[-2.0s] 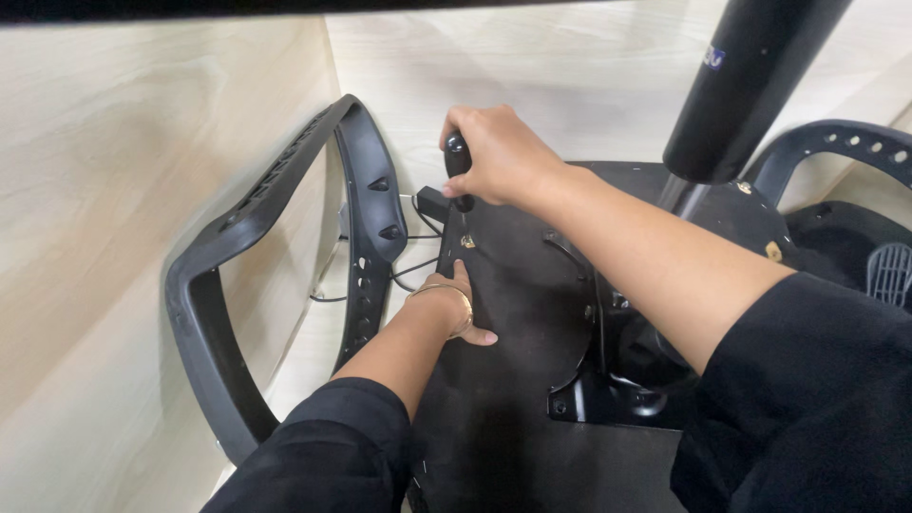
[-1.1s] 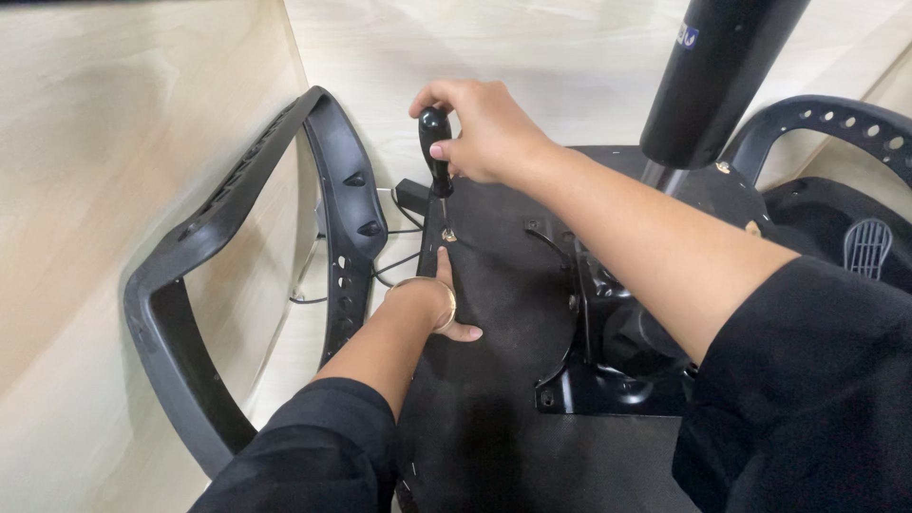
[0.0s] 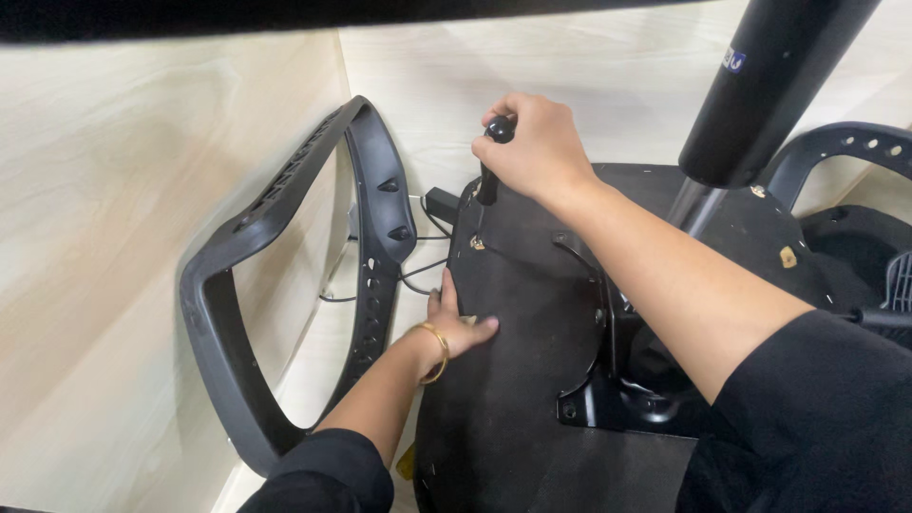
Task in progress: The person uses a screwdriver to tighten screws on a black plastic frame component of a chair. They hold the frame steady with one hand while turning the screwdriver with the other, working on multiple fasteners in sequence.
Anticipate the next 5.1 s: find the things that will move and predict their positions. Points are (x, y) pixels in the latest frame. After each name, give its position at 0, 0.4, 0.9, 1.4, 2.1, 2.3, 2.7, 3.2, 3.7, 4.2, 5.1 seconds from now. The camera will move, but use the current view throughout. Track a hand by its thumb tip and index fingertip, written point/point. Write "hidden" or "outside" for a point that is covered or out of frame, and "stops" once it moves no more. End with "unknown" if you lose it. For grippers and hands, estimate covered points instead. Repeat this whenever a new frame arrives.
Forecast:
black-handled screwdriver: (489, 181) (488, 175) (483, 176) (481, 178) (479, 177) (478, 175) (478, 175) (475, 176) (475, 176) (475, 176) (467, 176)
left hand: (494, 305)/(439, 270) (511, 348)/(441, 272) (506, 357)/(456, 319) (508, 364)/(459, 319) stops
right hand: (476, 140)/(491, 121) (484, 146)/(485, 109) (476, 151)/(478, 112) (461, 149)/(474, 122) (463, 146)/(468, 117) (461, 140)/(472, 114) (467, 145)/(464, 114) (458, 152)/(461, 128) (453, 151)/(462, 119) (455, 153)/(460, 118) (443, 144)/(439, 122)

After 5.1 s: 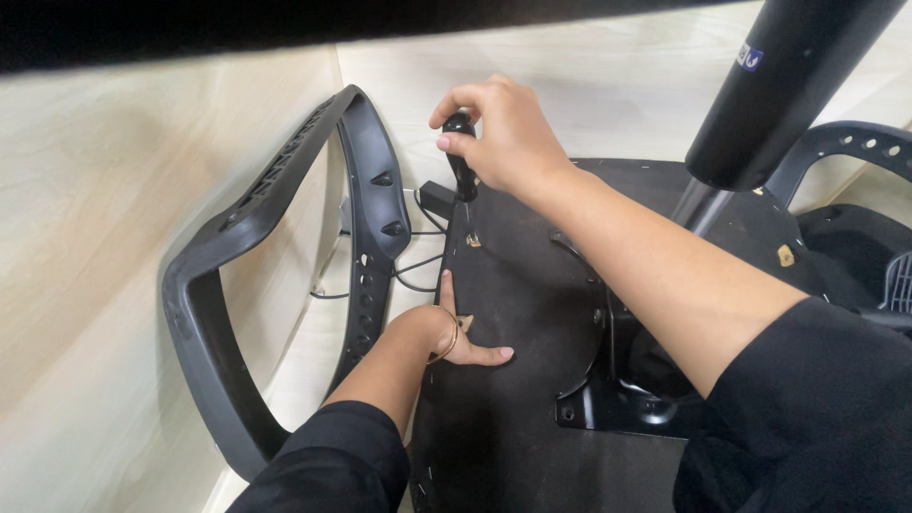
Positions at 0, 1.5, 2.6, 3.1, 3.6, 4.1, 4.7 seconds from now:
right hand: (441, 141)/(437, 119) (454, 133)/(451, 97) (441, 145)/(438, 111) (443, 140)/(442, 112) (437, 143)/(444, 108) (453, 131)/(450, 97) (447, 133)/(450, 102)

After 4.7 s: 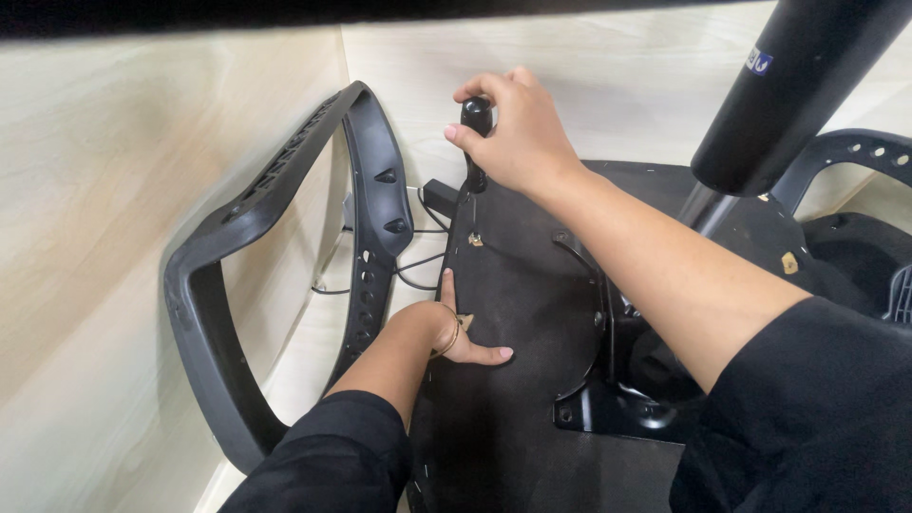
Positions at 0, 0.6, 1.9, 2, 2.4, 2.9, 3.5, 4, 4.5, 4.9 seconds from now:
right hand: (453, 126)/(457, 95) (450, 140)/(457, 100) (453, 133)/(450, 106) (451, 133)/(446, 106) (460, 123)/(452, 91) (476, 122)/(460, 92) (457, 131)/(446, 90) (461, 129)/(448, 102) (455, 141)/(462, 102) (469, 137)/(455, 99)

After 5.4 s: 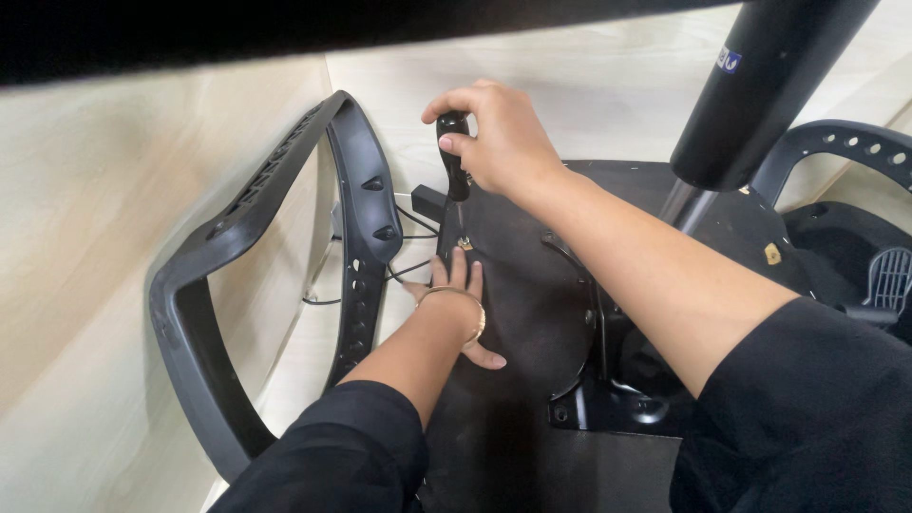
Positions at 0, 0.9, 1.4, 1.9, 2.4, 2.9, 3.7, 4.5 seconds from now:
black-handled screwdriver: (456, 174) (461, 178) (454, 174) (469, 178) (479, 177) (476, 178) (472, 174) (466, 174)
left hand: (500, 372)/(468, 262) (468, 340)/(478, 300) (473, 325)/(478, 291) (461, 369)/(475, 275) (466, 372)/(476, 273) (506, 357)/(450, 271) (513, 361)/(452, 276) (516, 360)/(452, 274)
right hand: (441, 141)/(429, 115) (450, 144)/(442, 110) (436, 144)/(439, 109) (472, 146)/(466, 108) (492, 145)/(479, 115) (474, 144)/(466, 122) (473, 137)/(475, 113) (464, 137)/(457, 107)

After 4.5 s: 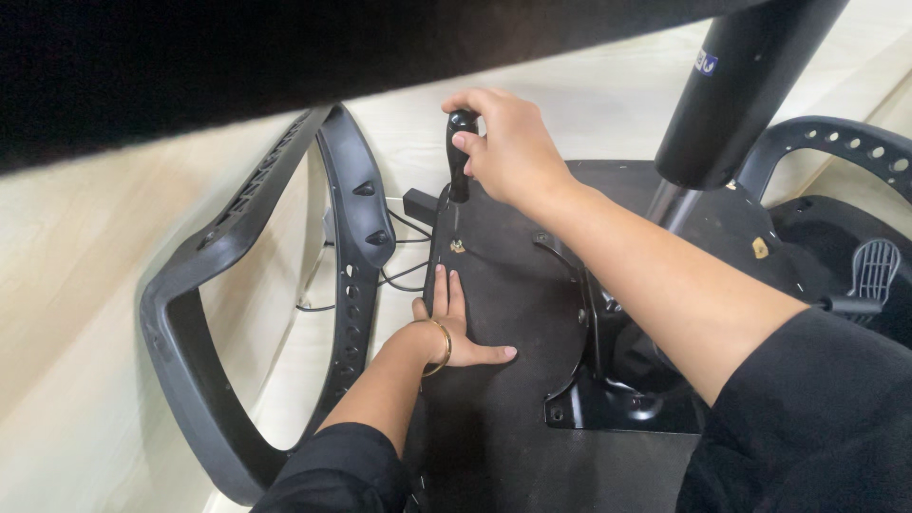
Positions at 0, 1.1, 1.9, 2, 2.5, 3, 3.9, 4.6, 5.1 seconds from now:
left hand: (511, 362)/(446, 276) (512, 360)/(448, 276) (512, 358)/(448, 276) (511, 359)/(449, 276) (512, 358)/(450, 275) (516, 354)/(454, 276) (523, 360)/(470, 255) (523, 346)/(468, 258) (523, 328)/(470, 257)
right hand: (457, 141)/(449, 110) (431, 145)/(423, 120) (440, 123)/(456, 150) (433, 134)/(440, 123) (472, 130)/(463, 106) (463, 137)/(443, 107) (459, 162)/(457, 124) (462, 144)/(462, 124) (462, 153)/(464, 118)

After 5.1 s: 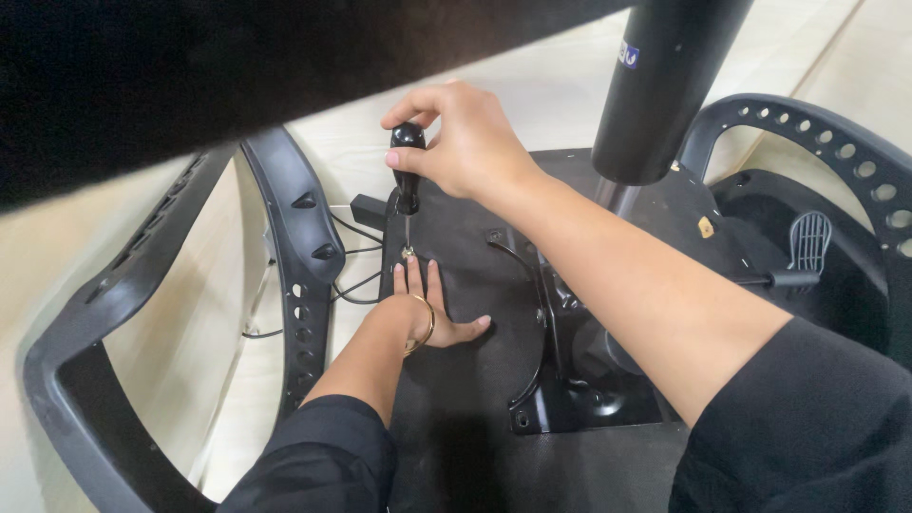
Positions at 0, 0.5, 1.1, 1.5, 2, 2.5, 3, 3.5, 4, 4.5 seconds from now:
right hand: (397, 161)/(396, 124) (399, 159)/(385, 125) (405, 161)/(399, 120) (387, 160)/(381, 129) (406, 142)/(385, 106) (415, 155)/(389, 114) (395, 168)/(399, 132) (422, 161)/(412, 125) (427, 160)/(403, 126) (390, 166)/(375, 137)

